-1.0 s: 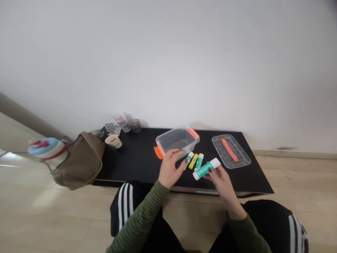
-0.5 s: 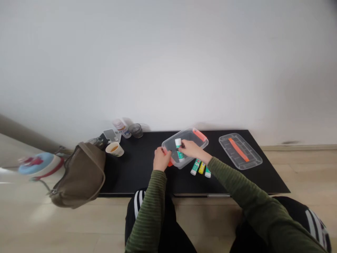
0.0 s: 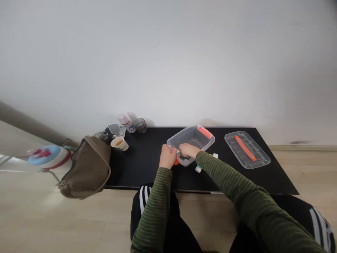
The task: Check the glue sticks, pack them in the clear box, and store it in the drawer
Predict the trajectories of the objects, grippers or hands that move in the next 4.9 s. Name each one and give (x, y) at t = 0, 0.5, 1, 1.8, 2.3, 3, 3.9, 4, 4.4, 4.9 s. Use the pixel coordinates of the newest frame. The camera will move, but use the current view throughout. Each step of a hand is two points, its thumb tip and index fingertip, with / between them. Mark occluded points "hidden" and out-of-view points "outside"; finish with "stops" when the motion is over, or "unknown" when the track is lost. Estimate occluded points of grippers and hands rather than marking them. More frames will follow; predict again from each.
green and white glue stick: (215, 157) (215, 157) (213, 163) (219, 142) (186, 149) (184, 153) stops
yellow glue stick: (208, 165) (208, 165) (208, 165) (208, 165) (208, 165) (208, 165) (211, 160) (211, 160) (215, 147) (193, 143)
right hand: (182, 159)/(181, 156) (195, 146)/(189, 143) (213, 166)/(216, 166) (216, 148)/(219, 143) (189, 154)/(188, 149) (191, 139)/(188, 137) (210, 165)/(213, 163) (210, 165)/(213, 164) (214, 153)/(216, 149) (198, 146)/(196, 144)

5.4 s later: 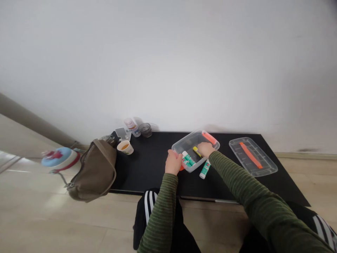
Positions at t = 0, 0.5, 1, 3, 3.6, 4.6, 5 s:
clear plastic box with orange latches: (195, 150) (194, 150) (195, 150) (208, 158) (211, 161) (214, 162) (215, 163)
clear lid with orange handle: (253, 156) (253, 156) (253, 156) (253, 156) (253, 154) (265, 140) (224, 159)
yellow glue stick: (197, 151) (221, 168) stops
green and white glue stick: (205, 169) (205, 169) (207, 169) (203, 163) (214, 169) stops
left hand: (180, 154)/(176, 154) (179, 155)/(176, 154) (179, 154)/(176, 154) (187, 158)/(187, 154) (190, 158)/(190, 153) (190, 154)/(188, 150) unknown
right hand: (199, 151)/(199, 151) (217, 158)/(216, 157) (208, 168)/(212, 167) (203, 166)/(203, 163) (249, 164)/(252, 159) (301, 164)/(295, 159) (247, 138)/(243, 142)

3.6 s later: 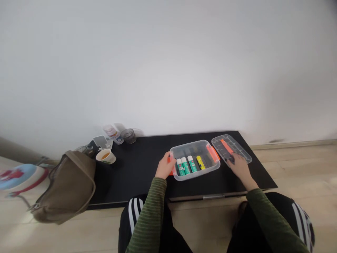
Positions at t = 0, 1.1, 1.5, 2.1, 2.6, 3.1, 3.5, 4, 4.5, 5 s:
clear plastic box with orange latches: (194, 160) (197, 161) (197, 162) (198, 163) stops
clear lid with orange handle: (231, 150) (236, 136) (205, 156) (198, 158) (198, 160) (197, 161) (197, 160) (197, 160) stops
right hand: (229, 159)/(231, 154) (262, 153)/(259, 149) (222, 135)/(220, 139) (206, 137)/(204, 140) (205, 139)/(205, 143) unknown

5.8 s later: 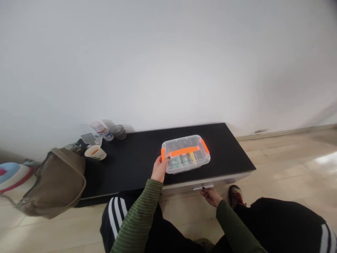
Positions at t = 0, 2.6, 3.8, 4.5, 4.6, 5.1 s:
clear plastic box with orange latches: (185, 156) (187, 201) (184, 187) hidden hidden hidden
clear lid with orange handle: (185, 152) (186, 196) (184, 184) hidden hidden hidden
white drawer with metal handle: (203, 186) (217, 227) (211, 203) (203, 182) (203, 181) (204, 176)
left hand: (170, 157)/(168, 155) (174, 204)/(173, 201) (193, 208)/(194, 217) (192, 193)/(192, 184) (192, 193)/(193, 184) (170, 230)/(186, 202)
right hand: (201, 189)/(204, 188) (205, 199)/(201, 189) (201, 209)/(200, 213) (196, 189)/(192, 185) (196, 190)/(191, 184) unknown

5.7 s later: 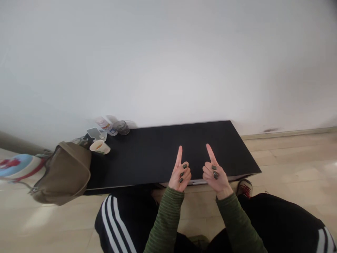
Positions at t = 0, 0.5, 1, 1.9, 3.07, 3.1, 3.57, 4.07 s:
clear plastic box with orange latches: hidden hidden hidden (184, 196) (203, 187) (200, 184) (190, 157) (188, 155)
clear lid with orange handle: hidden hidden hidden (184, 192) (203, 180) (200, 177) (190, 152) (189, 151)
white drawer with metal handle: (200, 182) (203, 181) (204, 181) (216, 226) (207, 207) (206, 204) (202, 182) (202, 182)
left hand: (188, 165)/(182, 149) (184, 188)/(184, 179) (184, 191)/(185, 178) (197, 236)/(201, 227) (196, 212)/(198, 218) (194, 208)/(197, 216) (163, 157)/(164, 158) (167, 148)/(168, 156)
right hand: (212, 167)/(209, 148) (200, 183)/(201, 183) (203, 176)/(203, 176) (204, 190)/(205, 188) (225, 184)/(223, 173) (222, 180)/(221, 170) (207, 150)/(209, 151) (211, 146)/(209, 150)

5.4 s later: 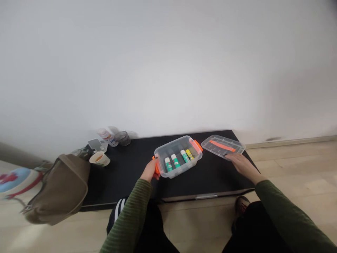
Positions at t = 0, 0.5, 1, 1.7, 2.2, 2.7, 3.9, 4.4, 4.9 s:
green and white glue stick: (168, 165) (168, 165) (169, 167) (188, 180) (201, 187) (207, 165) (208, 162) stops
green and white glue stick: (175, 162) (175, 162) (176, 167) (188, 170) (202, 182) (210, 162) (211, 158) stops
yellow glue stick: (190, 155) (190, 155) (190, 155) (190, 155) (190, 155) (190, 155) hidden (184, 155) (215, 172)
green and white glue stick: (185, 157) (185, 157) (185, 157) (185, 157) (185, 157) (185, 157) (176, 154) (184, 162) (216, 180)
white glue stick cap: hidden hidden hidden (183, 180) (196, 184) hidden hidden hidden (197, 167)
white glue stick cap: hidden hidden hidden (183, 169) (196, 178) (198, 168) hidden hidden (203, 166)
yellow glue stick cap: (187, 151) (187, 151) (187, 151) (187, 151) (187, 151) (187, 151) hidden (180, 154) (184, 176)
left hand: (159, 158)/(162, 166) (159, 157)/(164, 162) (159, 160)/(164, 164) (171, 172)/(168, 159) (195, 180)/(195, 180) (201, 171)/(196, 167) (188, 180)/(191, 175) (177, 168)/(184, 166) (191, 175)/(191, 178)
right hand: (233, 162)/(224, 159) (201, 148)/(196, 144) (167, 170)/(171, 167) (188, 177)/(181, 158) (204, 186)/(198, 168) (208, 169)/(211, 154) (176, 160)/(178, 157) (186, 166)/(184, 156) (216, 181)/(214, 175)

